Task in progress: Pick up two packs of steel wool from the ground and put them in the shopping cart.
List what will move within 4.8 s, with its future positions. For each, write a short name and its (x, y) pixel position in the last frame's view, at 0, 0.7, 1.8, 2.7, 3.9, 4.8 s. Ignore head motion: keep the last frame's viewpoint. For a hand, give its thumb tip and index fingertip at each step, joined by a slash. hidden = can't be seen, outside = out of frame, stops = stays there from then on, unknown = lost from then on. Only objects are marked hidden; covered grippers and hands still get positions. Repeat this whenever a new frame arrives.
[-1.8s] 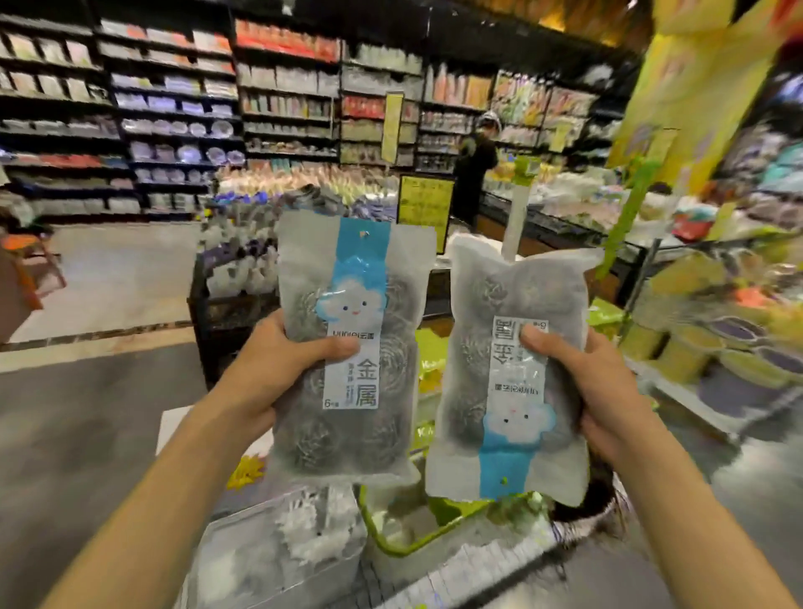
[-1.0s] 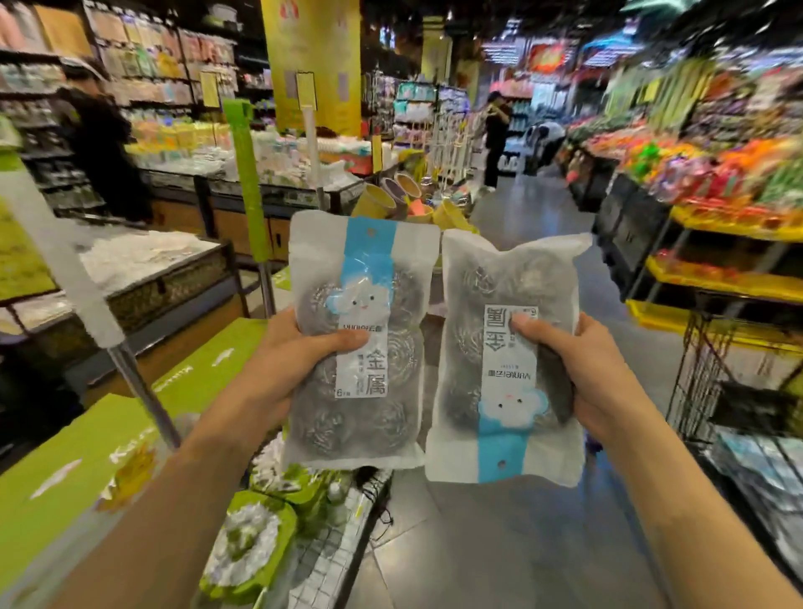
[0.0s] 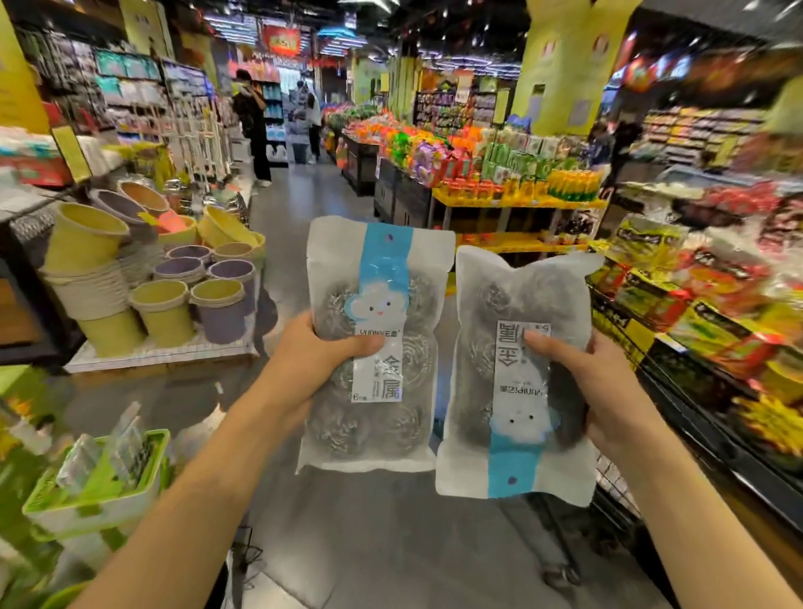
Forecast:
steel wool pack with blue stripe: (519, 374) (559, 298) (653, 258) (638, 339) (594, 395) (605, 302)
steel wool pack with blue stripe: (376, 345) (470, 276) (598, 242) (587, 319) (569, 375) (588, 288)
left hand: (381, 346)/(373, 316) (474, 280)/(469, 266) (599, 258)/(600, 251) (590, 320)/(592, 320) (570, 376)/(576, 358) (664, 255)/(684, 250)
right hand: (525, 336)/(529, 324) (575, 285)/(582, 279) (673, 272)/(683, 273) (647, 341)/(656, 346) (606, 388)/(626, 407) (702, 285)/(765, 286)

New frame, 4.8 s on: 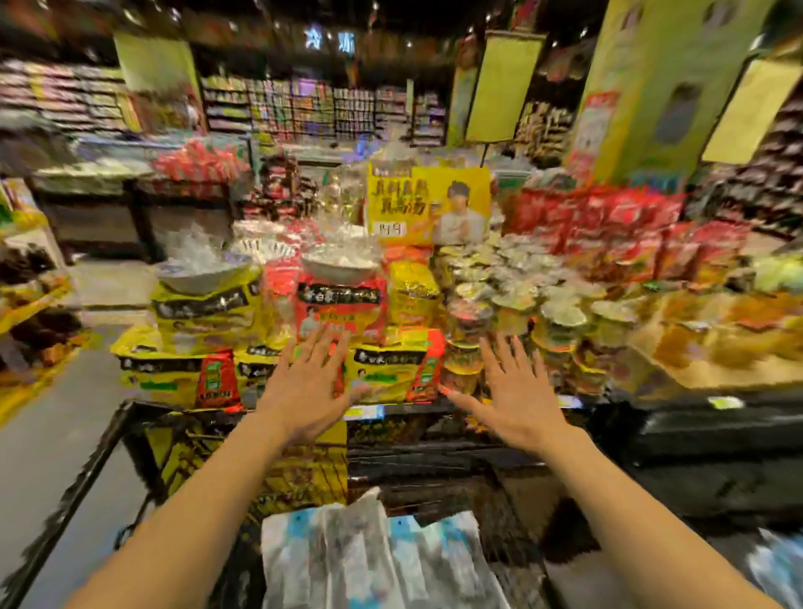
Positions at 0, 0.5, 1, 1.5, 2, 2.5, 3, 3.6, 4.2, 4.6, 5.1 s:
left hand: (369, 382)/(345, 327) (653, 389)/(603, 299) outside outside outside outside outside outside outside outside outside
right hand: (449, 389)/(481, 334) (758, 438)/(798, 365) outside outside outside outside outside outside outside outside outside

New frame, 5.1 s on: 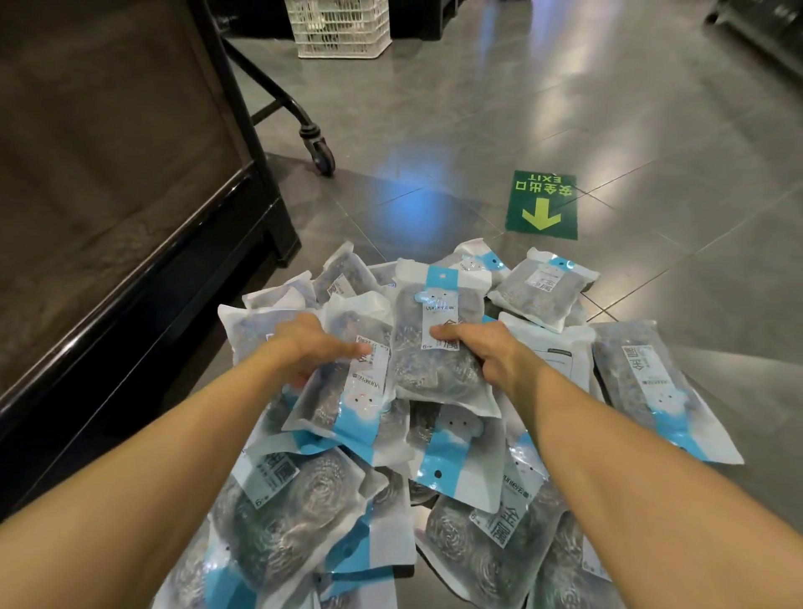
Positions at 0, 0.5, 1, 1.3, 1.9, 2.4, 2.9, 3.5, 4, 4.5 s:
steel wool pack with blue stripe: (440, 334) (487, 301) (545, 248) (604, 188) hidden hidden hidden hidden hidden hidden
steel wool pack with blue stripe: (356, 379) (383, 374) (402, 267) (379, 206) hidden hidden hidden hidden hidden hidden
left hand: (370, 351)/(325, 351) (390, 370)/(368, 350) (410, 262)/(406, 255) (391, 203)/(389, 187) unknown
right hand: (430, 341)/(436, 331) (480, 316)/(483, 305) (541, 270)/(552, 253) (596, 212)/(605, 184) unknown

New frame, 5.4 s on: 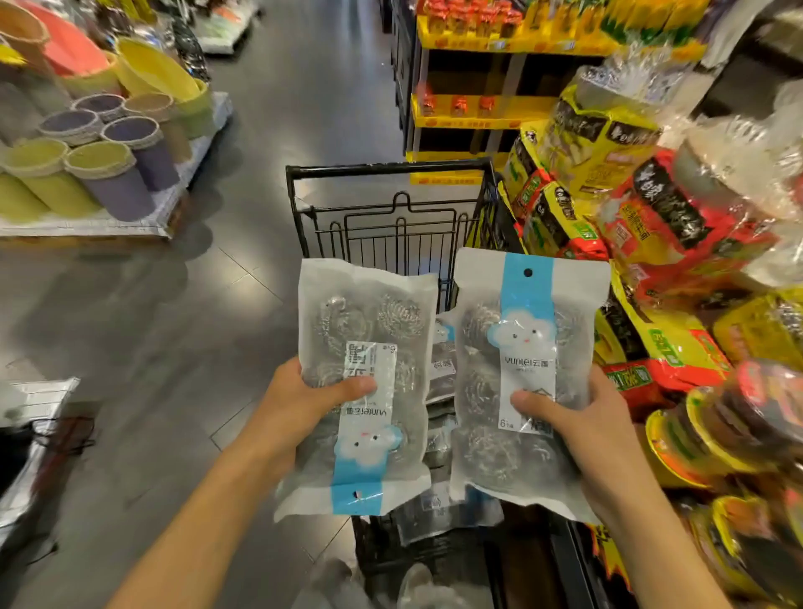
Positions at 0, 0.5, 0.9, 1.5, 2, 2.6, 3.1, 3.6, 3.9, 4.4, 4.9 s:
steel wool pack with blue stripe: (526, 380) (504, 368) (473, 412) (459, 450) (458, 455) (461, 469) (461, 469) (461, 469) (461, 469) hidden hidden
steel wool pack with blue stripe: (363, 389) (375, 394) (399, 440) (404, 486) (401, 488) (406, 482) (406, 482) (406, 482) (406, 482) hidden hidden
left hand: (373, 390)/(363, 366) (382, 392)/(374, 379) (409, 434)/(401, 419) (413, 477)/(401, 473) (411, 481)/(393, 476) (409, 413)/(380, 374) (440, 296)/(418, 222) (559, 377)/(595, 265) outside unknown
right hand: (512, 400)/(535, 358) (500, 394)/(516, 361) (472, 436)/(485, 413) (459, 473)/(469, 454) (464, 481)/(468, 464) (469, 411)/(486, 390) (514, 305)/(557, 247) (656, 451)/(796, 396) unknown

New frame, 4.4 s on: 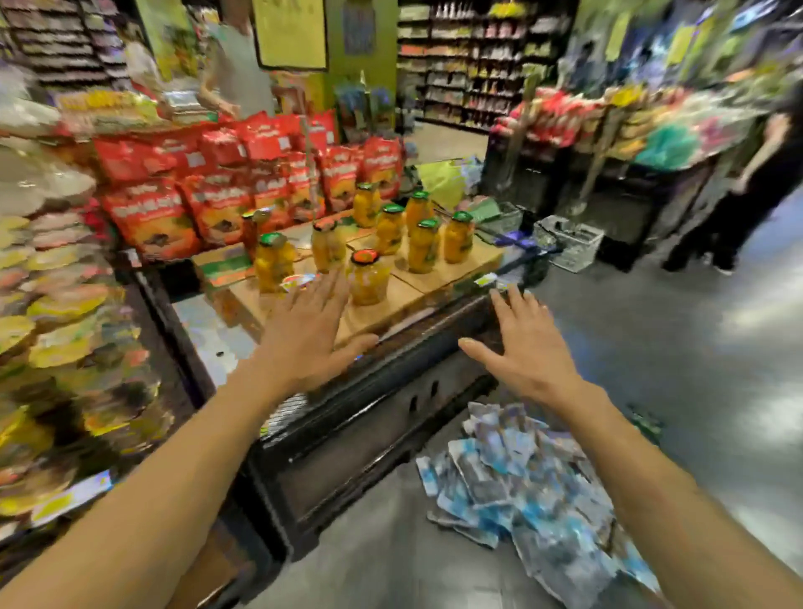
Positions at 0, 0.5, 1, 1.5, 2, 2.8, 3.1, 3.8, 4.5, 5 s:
steel wool pack with blue stripe: hidden (549, 495) (549, 495) (549, 495) (549, 495) (549, 495) (549, 495) (548, 496) (550, 490) (570, 437)
steel wool pack with blue stripe: hidden (550, 541) (550, 541) (550, 541) (550, 541) (550, 541) (542, 539) (553, 541) (585, 535) (633, 496)
left hand: (377, 334)/(348, 277) (623, 319)/(603, 268) (634, 301)/(628, 271) (620, 373)/(617, 347) (565, 479)/(567, 454) (551, 486)/(553, 461) (551, 487)/(551, 462) (561, 496)/(548, 480) (554, 492)/(554, 477) (575, 435)/(575, 425)
right hand: (462, 336)/(494, 285) (730, 358)/(794, 331) (721, 329)/(789, 326) (667, 396)/(711, 395) (589, 495)/(622, 494) (568, 542)/(577, 556) (556, 537)/(558, 537) (563, 530)/(566, 528) (596, 526)/(601, 527) (648, 483)/(655, 491)

